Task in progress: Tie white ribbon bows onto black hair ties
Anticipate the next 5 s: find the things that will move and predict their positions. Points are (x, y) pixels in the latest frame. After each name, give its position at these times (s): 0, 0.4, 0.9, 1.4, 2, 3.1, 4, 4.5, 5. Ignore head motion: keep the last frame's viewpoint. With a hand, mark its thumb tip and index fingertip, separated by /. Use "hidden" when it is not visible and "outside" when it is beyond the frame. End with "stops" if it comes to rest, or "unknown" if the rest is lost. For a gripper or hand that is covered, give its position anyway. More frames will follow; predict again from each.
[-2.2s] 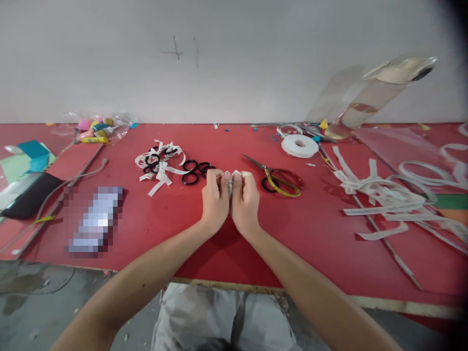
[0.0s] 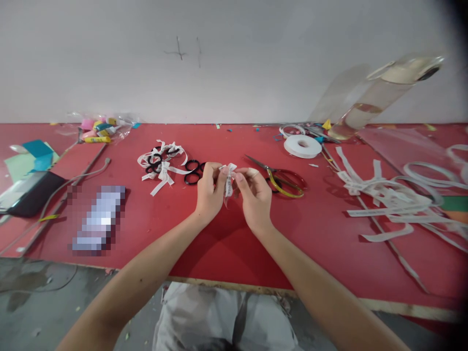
white ribbon bow on black hair tie: (229, 178) (231, 181) (231, 181) (231, 182) (232, 182) (238, 184) (234, 185) stops
left hand: (225, 168)/(222, 173) (231, 171)/(227, 176) (231, 171)/(227, 176) (232, 171)/(227, 176) (234, 172)/(229, 178) (237, 172)/(235, 179) (231, 171)/(230, 180) stops
right hand: (236, 175)/(235, 175) (235, 174)/(234, 177) (236, 174)/(238, 178) (236, 173)/(233, 177) (237, 171)/(233, 178) (246, 171)/(241, 180) (240, 172)/(241, 178) stops

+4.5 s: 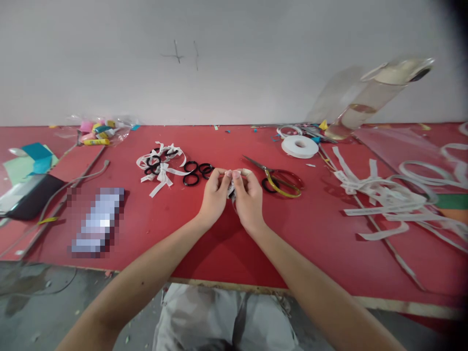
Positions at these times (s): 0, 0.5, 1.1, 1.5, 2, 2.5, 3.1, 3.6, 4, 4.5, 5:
right hand: (236, 171)/(232, 175) (239, 172)/(237, 180) (237, 174)/(236, 180) (238, 175)/(236, 182) (235, 178)/(235, 183) (235, 176)/(235, 183) (232, 175)/(233, 184) (233, 175)/(233, 184) (234, 175)/(234, 185) (233, 175)/(233, 185) (243, 171)/(236, 179)

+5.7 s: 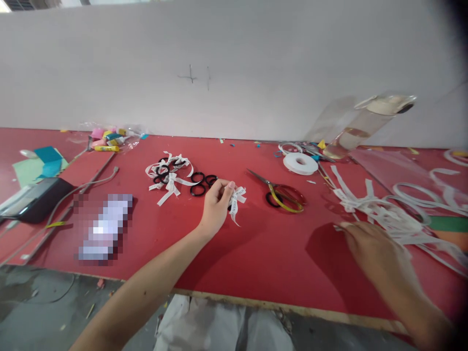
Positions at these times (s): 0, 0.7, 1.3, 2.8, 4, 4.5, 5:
white ribbon bow on black hair tie: (236, 198) (220, 183) hidden hidden hidden hidden hidden
white printed ribbon strip: (371, 228) (271, 218) (276, 213) (230, 192) (244, 209) (249, 215) (238, 201)
left hand: (235, 182)/(234, 192) (215, 168)/(215, 175) (193, 163)/(181, 151) (228, 179)/(218, 198) (246, 249)/(246, 251) (245, 203)/(245, 211) (242, 200)/(239, 204)
right hand: (343, 234)/(334, 229) (192, 252)/(178, 257) (211, 231)/(203, 227) (232, 194)/(229, 187) (253, 185)/(249, 189) (252, 185)/(248, 190) (243, 189)/(237, 191)

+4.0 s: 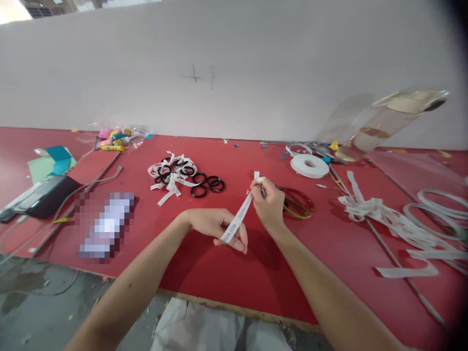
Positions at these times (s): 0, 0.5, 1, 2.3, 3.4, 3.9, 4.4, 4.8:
white printed ribbon strip: (241, 213) (248, 219) (237, 204) (236, 206) (234, 210) (219, 202) (226, 200) (213, 193)
left hand: (244, 255)/(244, 256) (245, 206)/(246, 214) (243, 203)/(239, 206) (249, 222)/(244, 224) (251, 226)/(251, 238) (232, 184)/(247, 229) (247, 203)/(243, 209) (221, 172)/(240, 194)
right hand: (255, 187)/(251, 191) (254, 187)/(250, 192) (245, 191)/(239, 193) (237, 191)/(229, 184) (244, 189)/(234, 185) (238, 194)/(225, 201) (235, 188)/(237, 198) (236, 191)/(234, 188)

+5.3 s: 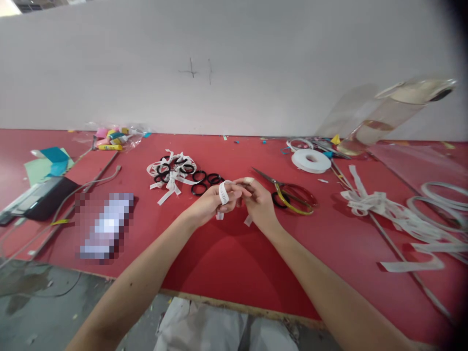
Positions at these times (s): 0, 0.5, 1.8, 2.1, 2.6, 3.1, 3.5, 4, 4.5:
white printed ribbon strip: (224, 193) (222, 196) (225, 193) (227, 204) (231, 201) (222, 197) (218, 193) (226, 193) (222, 189)
left hand: (242, 191)/(249, 199) (235, 189)/(251, 206) (245, 194)/(251, 203) (253, 211)/(255, 227) (250, 215)/(259, 225) (235, 182)/(258, 204) (226, 173)/(256, 204) (246, 192)/(251, 180) (235, 186)/(237, 179)
right hand: (237, 189)/(235, 185) (239, 192)/(235, 186) (239, 188)/(237, 178) (233, 200)/(225, 187) (234, 190)/(230, 192) (232, 192)/(228, 198) (232, 190)/(233, 200) (233, 190)/(234, 196) (228, 192)/(232, 200)

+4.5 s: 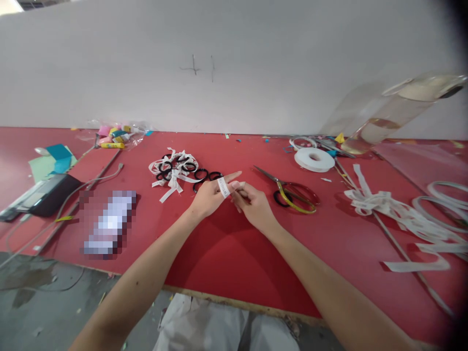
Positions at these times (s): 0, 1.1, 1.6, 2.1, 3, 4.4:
white printed ribbon strip: (224, 187) (232, 193) (232, 192) (233, 193) (239, 195) (236, 206)
left hand: (238, 184)/(239, 177) (230, 198)/(226, 201) (227, 195)/(230, 199) (231, 196)/(231, 201) (255, 223)/(243, 222) (257, 219)/(256, 223)
right hand: (230, 190)/(233, 198) (241, 187)/(239, 195) (244, 187)/(242, 193) (246, 186)/(245, 193) (240, 182)/(238, 179) (232, 190)/(229, 181)

